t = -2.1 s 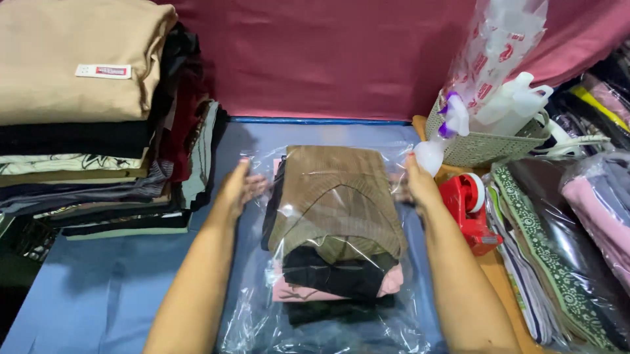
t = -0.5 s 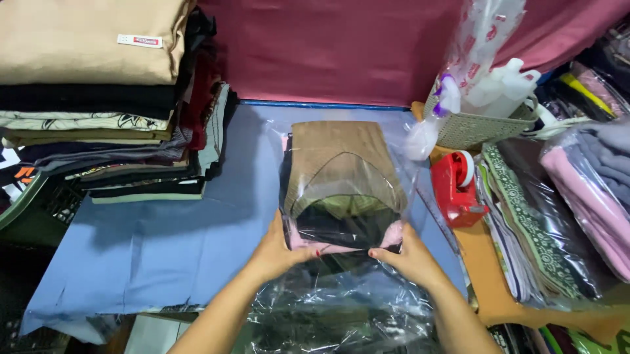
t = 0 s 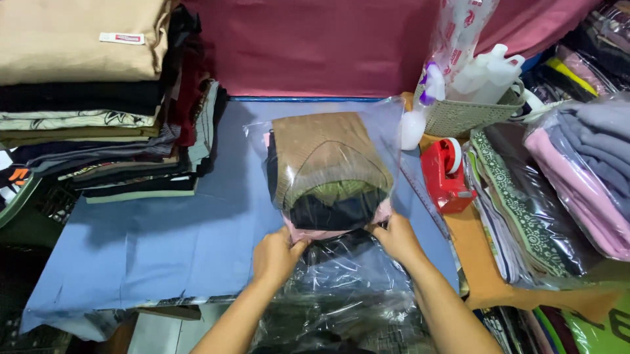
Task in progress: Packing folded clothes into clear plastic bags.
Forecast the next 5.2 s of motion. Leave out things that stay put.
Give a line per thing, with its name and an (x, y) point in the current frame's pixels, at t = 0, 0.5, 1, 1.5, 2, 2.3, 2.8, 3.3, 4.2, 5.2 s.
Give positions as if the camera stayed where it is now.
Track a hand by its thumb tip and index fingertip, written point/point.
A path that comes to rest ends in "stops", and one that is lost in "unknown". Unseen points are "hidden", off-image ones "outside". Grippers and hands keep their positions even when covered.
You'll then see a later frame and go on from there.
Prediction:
clear plastic bag: (333, 226) (332, 232) (336, 233) (335, 212) (337, 211) (336, 215) (337, 225) (337, 223) (334, 222) (325, 229)
left hand: (309, 241)/(296, 237) (228, 134)/(230, 142) (241, 149)/(241, 153) (240, 219)/(242, 212) (298, 291)/(302, 275) (321, 324)/(325, 287) (323, 339)/(319, 343) (356, 254)/(366, 223) (334, 230)/(346, 204) (287, 212)/(287, 219)
right hand: (367, 228)/(373, 220) (391, 113)/(384, 129) (368, 140)/(374, 139) (420, 168)/(416, 177) (369, 283)/(369, 248) (350, 300)/(349, 277) (338, 307)/(328, 271) (350, 296)/(340, 284) (355, 321)/(343, 310) (306, 238)/(294, 203)

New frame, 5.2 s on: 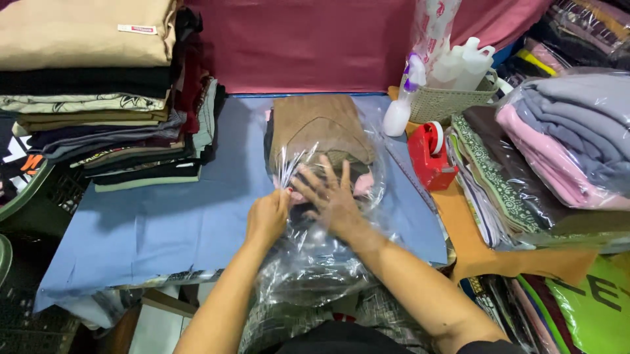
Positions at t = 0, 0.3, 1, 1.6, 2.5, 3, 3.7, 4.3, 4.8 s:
clear plastic bag: (323, 208) (326, 209) (330, 209) (335, 212) (331, 203) (336, 205) (337, 215) (331, 211) (324, 202)
stack of folded clothes with brown top: (319, 155) (323, 155) (323, 158) (326, 160) (323, 152) (323, 152) (323, 152) (323, 152) (323, 142)
left hand: (286, 191)/(286, 199) (296, 203)/(295, 214) (266, 136)/(254, 140) (251, 120)/(257, 131) (290, 212)/(254, 181) (281, 289)/(252, 234) (255, 345)/(261, 331) (244, 158)/(250, 169) (290, 170)/(284, 172)
right hand: (305, 216)/(293, 180) (309, 216)/(298, 182) (320, 223)/(308, 188) (325, 222)/(313, 189) (327, 245)/(316, 216) (438, 322)/(432, 331) (440, 297)/(439, 297) (398, 157)/(395, 162) (348, 172)/(355, 175)

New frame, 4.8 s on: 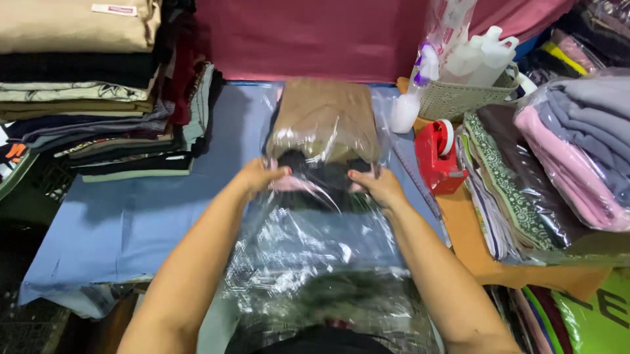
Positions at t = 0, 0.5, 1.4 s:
clear plastic bag: (323, 205) (324, 199) (333, 221)
stack of folded clothes with brown top: (324, 141) (322, 136) (333, 167)
left hand: (288, 170)/(282, 170) (251, 128)/(263, 149) (266, 106)/(268, 116)
right hand: (349, 174)/(356, 176) (376, 155)/(371, 169) (388, 132)/(386, 142)

